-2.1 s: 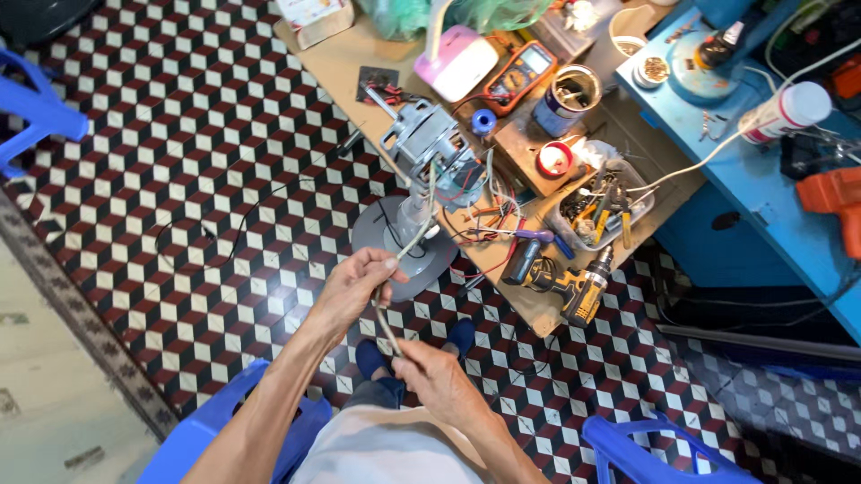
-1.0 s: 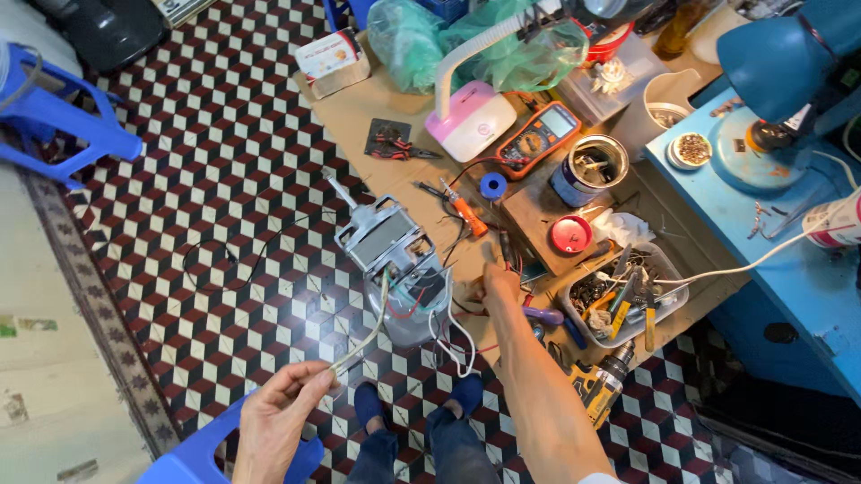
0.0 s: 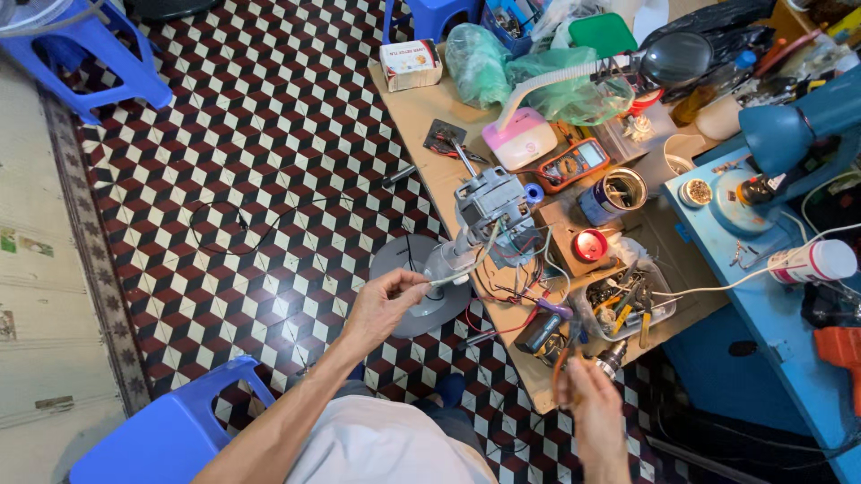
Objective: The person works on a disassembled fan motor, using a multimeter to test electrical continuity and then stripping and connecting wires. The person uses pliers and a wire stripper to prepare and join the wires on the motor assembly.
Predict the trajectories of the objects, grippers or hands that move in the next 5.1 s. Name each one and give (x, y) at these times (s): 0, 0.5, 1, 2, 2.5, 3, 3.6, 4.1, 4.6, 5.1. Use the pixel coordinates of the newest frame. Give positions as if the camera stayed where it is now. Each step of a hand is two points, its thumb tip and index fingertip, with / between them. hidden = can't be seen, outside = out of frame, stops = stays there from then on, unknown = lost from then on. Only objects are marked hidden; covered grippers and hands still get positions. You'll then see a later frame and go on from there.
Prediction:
cream sleeved motor cable: (471, 266) (495, 282) (502, 291) (494, 288) (494, 287) (495, 286) (497, 286) (502, 287) (500, 283) (483, 327)
orange-handled cutting pliers: (568, 347) (438, 337) (442, 330) (436, 339) (428, 334) (432, 334) (433, 323) (443, 322) (454, 339) (487, 383)
left hand: (425, 290)/(428, 287) (445, 302)/(445, 307) (453, 305)/(453, 309) (436, 298)/(437, 295) (437, 301)/(439, 298) (435, 300)/(434, 296) (435, 299)/(433, 299) (443, 297)/(436, 297) (412, 287)/(412, 291) (463, 403)/(464, 390)
right hand: (572, 365)/(562, 364) (452, 330)/(432, 334) (449, 321)/(436, 338) (443, 346)/(439, 349) (438, 334)/(445, 343) (443, 336)/(441, 359) (441, 333)/(452, 325) (442, 327)/(464, 341) (458, 343)/(475, 355) (477, 380)/(466, 371)

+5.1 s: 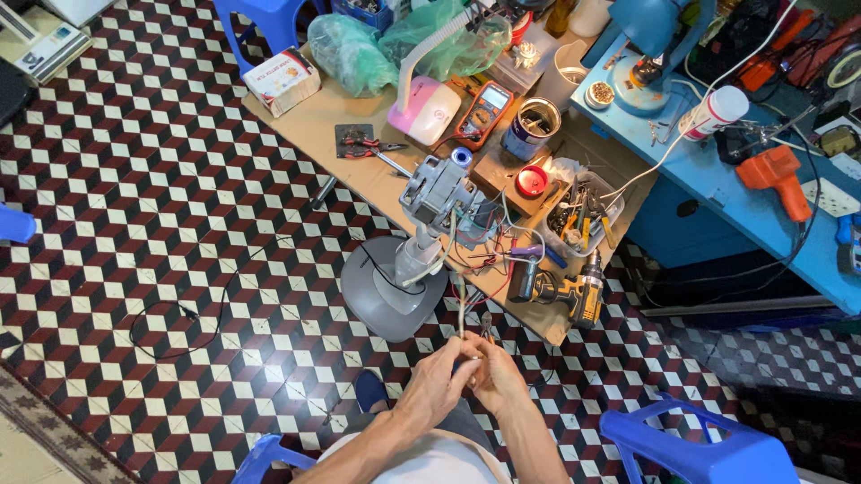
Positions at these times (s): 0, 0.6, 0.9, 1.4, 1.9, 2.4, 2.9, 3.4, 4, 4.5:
grey pedestal fan with exposed motor: (440, 192) (440, 192) (429, 195) (445, 222) (397, 211) (302, 133) (320, 144) (307, 121) (307, 121) (291, 111)
cream sleeved motor cable: (460, 289) (405, 279) (371, 156) stops
orange-handled cutting pliers: (487, 336) (536, 217) (502, 292) (465, 273) (425, 252) (383, 230) (449, 244) (444, 205) stops
left hand: (474, 364)/(470, 352) (369, 328)/(357, 314) (397, 270)/(386, 221) (432, 270)/(436, 238) (400, 240)/(397, 224) (348, 197)/(319, 184) (352, 199)/(327, 186) (331, 194)/(343, 188) (328, 168)/(338, 171) (337, 154)/(347, 162)
right hand: (476, 337)/(463, 334) (533, 221)/(532, 225) (492, 294)/(492, 310) (481, 291)/(474, 280) (452, 235)/(443, 231) (382, 203)/(371, 204) (445, 248)/(446, 267) (441, 213)/(449, 197) (366, 165)/(353, 132) (335, 139)/(274, 86)

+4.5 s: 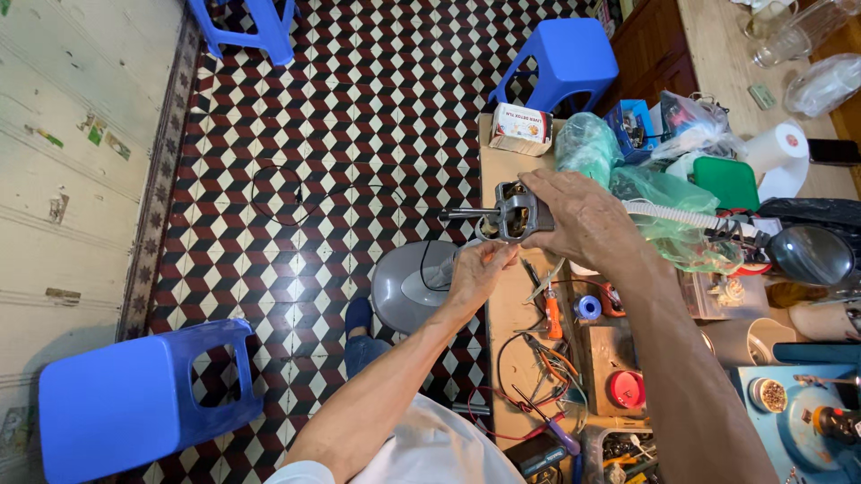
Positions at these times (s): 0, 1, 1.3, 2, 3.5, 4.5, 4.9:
grey pedestal fan with exposed motor: (525, 211) (523, 209) (524, 213) (526, 213) (490, 231) (523, 247) (520, 247)
left hand: (513, 247)/(514, 257) (524, 246)/(525, 255) (525, 255)/(528, 261) (525, 256)/(525, 265) (471, 269)/(477, 275) (494, 276)/(533, 179) (493, 276)/(531, 180)
right hand: (528, 248)/(529, 175) (532, 246)/(537, 168) (526, 249)/(540, 175) (526, 250)/(549, 174) (481, 435)/(495, 423) (467, 443)/(476, 431) (467, 443)/(479, 430)

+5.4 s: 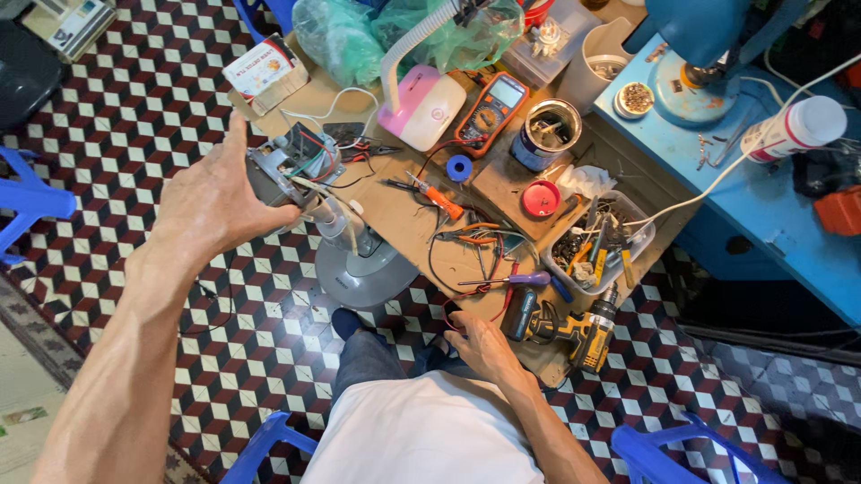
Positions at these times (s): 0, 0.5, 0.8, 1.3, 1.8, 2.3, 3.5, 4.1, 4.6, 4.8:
grey pedestal fan with exposed motor: (278, 173) (272, 177) (272, 179) (267, 180) (271, 197) stops
left hand: (293, 216)/(230, 107) (290, 220)/(219, 117) (289, 221)/(220, 117) (292, 218)/(215, 119) (355, 311)/(344, 270) (427, 333)/(452, 325) (490, 211)/(487, 198) (502, 208)/(498, 204) (514, 224)/(513, 217) (514, 232)/(511, 225)
right hand: (448, 336)/(453, 320) (455, 340)/(459, 324) (459, 341)/(464, 328) (469, 339)/(475, 325) (496, 258)/(498, 258) (515, 350)/(532, 336) (603, 321)/(603, 312) (597, 347)/(595, 339) (591, 342)/(592, 335) (589, 343)/(590, 337)

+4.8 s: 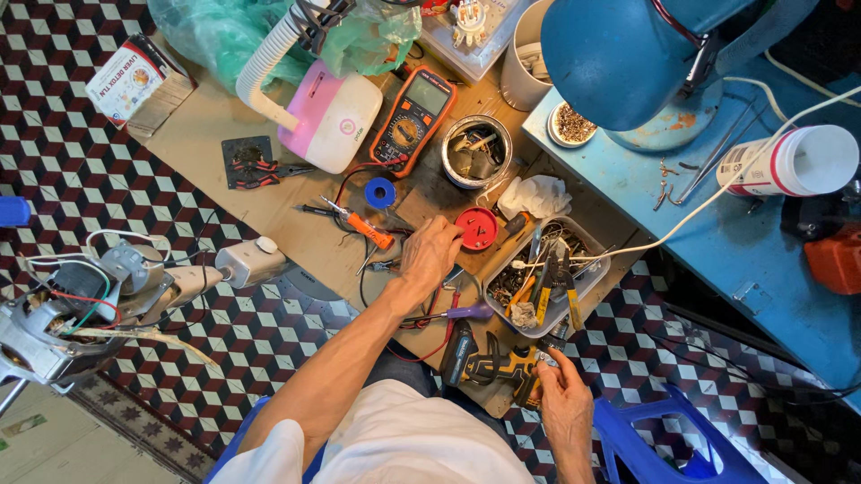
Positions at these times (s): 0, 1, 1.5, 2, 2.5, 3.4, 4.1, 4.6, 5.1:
yellow-handled wire stripper: (558, 288) (558, 288) (558, 288) (558, 288) (558, 288) (566, 268) (591, 292) (560, 284) (522, 273)
green utility knife: hidden hidden hidden hidden hidden hidden (545, 227) (535, 264) (476, 325)
left hand: (461, 241)/(459, 232) (457, 235)/(455, 229) (465, 254)/(459, 269) (466, 341)/(470, 329) (416, 322)/(414, 310) (453, 289)/(452, 283) (567, 260)/(549, 246) (533, 247)/(510, 249) (455, 315)/(472, 302)
right hand: (543, 365)/(548, 352) (543, 364)/(550, 351) (557, 378)/(561, 364) (547, 369)/(549, 356) (529, 339)/(541, 305) (582, 289)/(597, 277) (596, 322)/(589, 317) (548, 288)/(553, 263) (483, 327)/(475, 333)

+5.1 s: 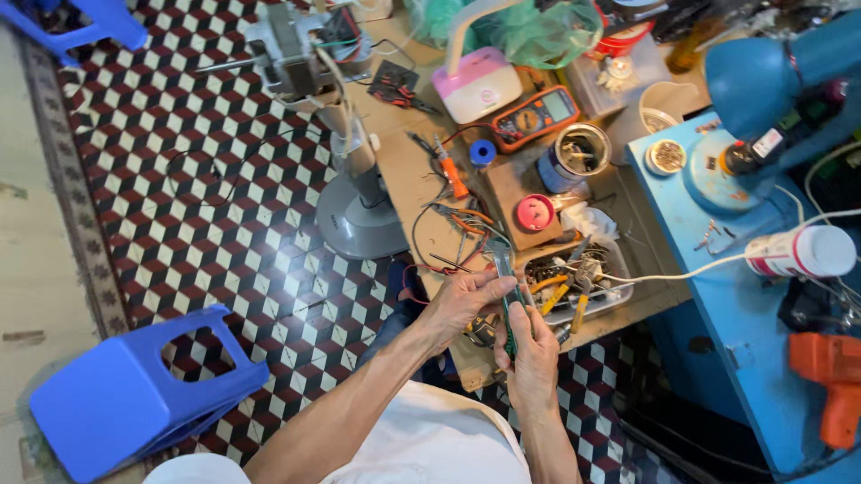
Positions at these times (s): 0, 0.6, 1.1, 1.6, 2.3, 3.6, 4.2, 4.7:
cream sleeved motor cable: (342, 89) (342, 89) (342, 89) (330, 82) (330, 76) (319, 65) stops
green utility knife: (513, 302) (450, 291) (418, 248) (399, 260) (398, 244) (402, 243) (407, 244) (408, 245)
left hand: (505, 282)/(518, 284) (396, 226)/(412, 233) (383, 138)/(392, 141) (397, 154)/(405, 161) (398, 151)/(409, 168) (401, 141)/(404, 166) (402, 141)/(408, 163) (404, 142)/(410, 161)
right hand: (518, 306)/(505, 312) (445, 281)/(435, 282) (428, 207)/(414, 203) (405, 203)/(416, 183) (399, 185)/(406, 166) (403, 182)/(409, 163) (406, 182)/(412, 169) (407, 183)/(415, 163)

